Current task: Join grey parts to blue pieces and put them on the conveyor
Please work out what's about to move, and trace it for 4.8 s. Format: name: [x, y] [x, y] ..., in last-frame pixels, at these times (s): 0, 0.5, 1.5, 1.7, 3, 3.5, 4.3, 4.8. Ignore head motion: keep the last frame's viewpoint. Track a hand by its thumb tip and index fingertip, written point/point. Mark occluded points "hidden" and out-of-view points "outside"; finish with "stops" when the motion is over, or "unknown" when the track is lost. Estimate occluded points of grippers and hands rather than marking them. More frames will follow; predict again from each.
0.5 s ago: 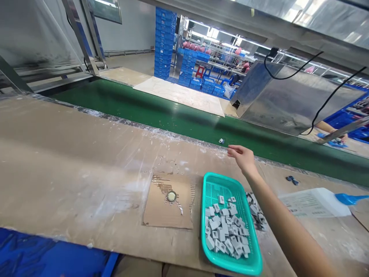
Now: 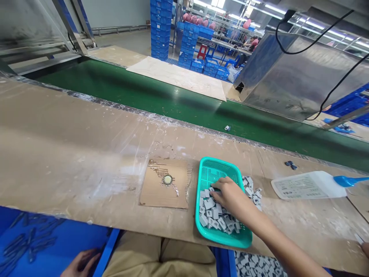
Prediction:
small grey plastic part: hidden [210, 190] [152, 187] [155, 184] [220, 137] stops
dark blue plastic piece: hidden [75, 264] [122, 246] [130, 236] hidden hidden hidden hidden
small grey plastic part: hidden hidden hidden hidden hidden hidden [178, 180] [164, 184]
dark blue plastic piece: hidden hidden hidden hidden hidden hidden [67, 263] [87, 261]
right hand: [212, 191]/[210, 189] [211, 192]/[216, 189] [166, 185]/[164, 181] [166, 185]/[167, 180] [226, 126]/[227, 126] [217, 184]/[220, 186] [179, 183]/[175, 176] [168, 185]/[165, 180]

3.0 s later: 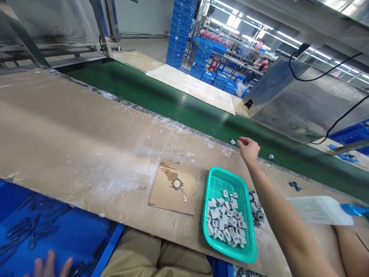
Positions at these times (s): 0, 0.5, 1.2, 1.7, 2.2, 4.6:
small grey plastic part: hidden hidden [188, 186] [166, 188] [171, 188] [246, 162]
dark blue plastic piece: hidden hidden [71, 252] [93, 253] [133, 237] hidden
right hand: [237, 139]/[237, 139] [225, 194]/[227, 197] [193, 187]/[187, 180] [179, 188]/[176, 183] [182, 191]/[182, 183] [215, 185]/[209, 178]

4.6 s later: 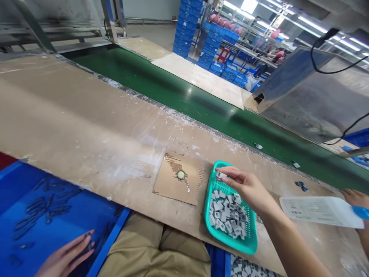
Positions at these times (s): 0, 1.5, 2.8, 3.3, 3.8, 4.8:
small grey plastic part: [221, 176] [180, 207] [253, 135] stops
dark blue plastic piece: [89, 243] [169, 204] hidden hidden hidden hidden
small grey plastic part: hidden hidden hidden hidden [209, 179] [172, 202]
left hand: [93, 237]/[91, 231] [173, 208]/[166, 194] unknown
right hand: [220, 177]/[214, 171] [182, 215]/[185, 209] [244, 140]/[243, 139] [222, 195]/[217, 190] [208, 180]/[207, 174] [178, 206]/[179, 199]

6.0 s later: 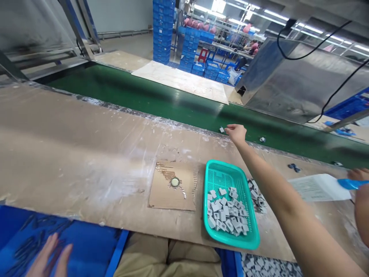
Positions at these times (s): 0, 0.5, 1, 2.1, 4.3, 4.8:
small grey plastic part: hidden hidden [221, 184] [180, 199] [252, 133] [252, 133]
dark blue plastic piece: hidden hidden [90, 264] [166, 211] hidden hidden
small grey plastic part: hidden hidden hidden hidden [224, 186] [233, 177]
right hand: [223, 128]/[222, 127] [228, 194]/[220, 183] [216, 184]/[216, 182] [177, 205]/[182, 191] [224, 195]/[220, 188] [240, 176]/[227, 173]

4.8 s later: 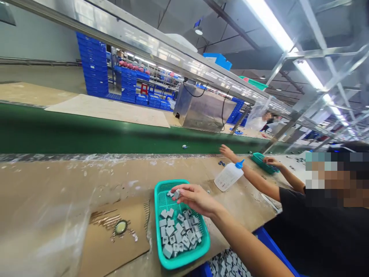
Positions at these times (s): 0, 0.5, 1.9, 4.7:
small grey plastic part: [175, 195] [110, 234] outside [190, 167]
right hand: [179, 192]/[171, 193] [140, 219]/[141, 214] outside [146, 191]/[148, 189]

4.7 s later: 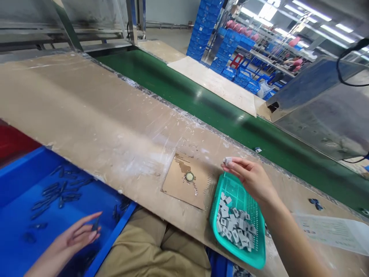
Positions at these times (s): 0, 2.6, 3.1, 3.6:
small grey plastic part: [228, 162] [272, 153] stops
small grey plastic part: hidden hidden [231, 196] [190, 178]
dark blue plastic piece: hidden hidden [94, 245] [129, 216]
right hand: [229, 163]/[225, 161] [232, 204]/[224, 196] [230, 196]/[227, 189] [193, 179]/[190, 177]

